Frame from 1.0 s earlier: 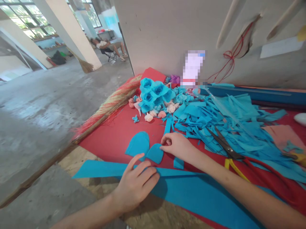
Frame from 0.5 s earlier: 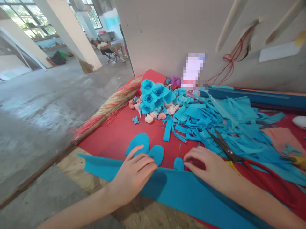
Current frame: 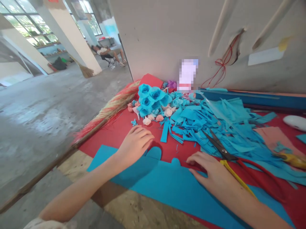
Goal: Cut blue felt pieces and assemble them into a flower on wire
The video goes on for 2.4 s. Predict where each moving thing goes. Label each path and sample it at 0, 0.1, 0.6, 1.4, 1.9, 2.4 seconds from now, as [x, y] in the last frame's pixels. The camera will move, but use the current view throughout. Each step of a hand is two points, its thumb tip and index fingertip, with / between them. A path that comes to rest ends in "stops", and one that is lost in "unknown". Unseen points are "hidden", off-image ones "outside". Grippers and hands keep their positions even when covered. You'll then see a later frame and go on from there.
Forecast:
left hand: [153, 140]/[154, 140] [153, 133]/[154, 133] [155, 128]/[151, 128] [157, 126]/[151, 126] [161, 122]/[158, 123] [195, 135]/[192, 139]
right hand: [192, 166]/[187, 167] [193, 168]/[187, 169] [192, 169]/[191, 174] [194, 167]/[189, 166] [195, 167]/[190, 166] [202, 158]/[196, 161]

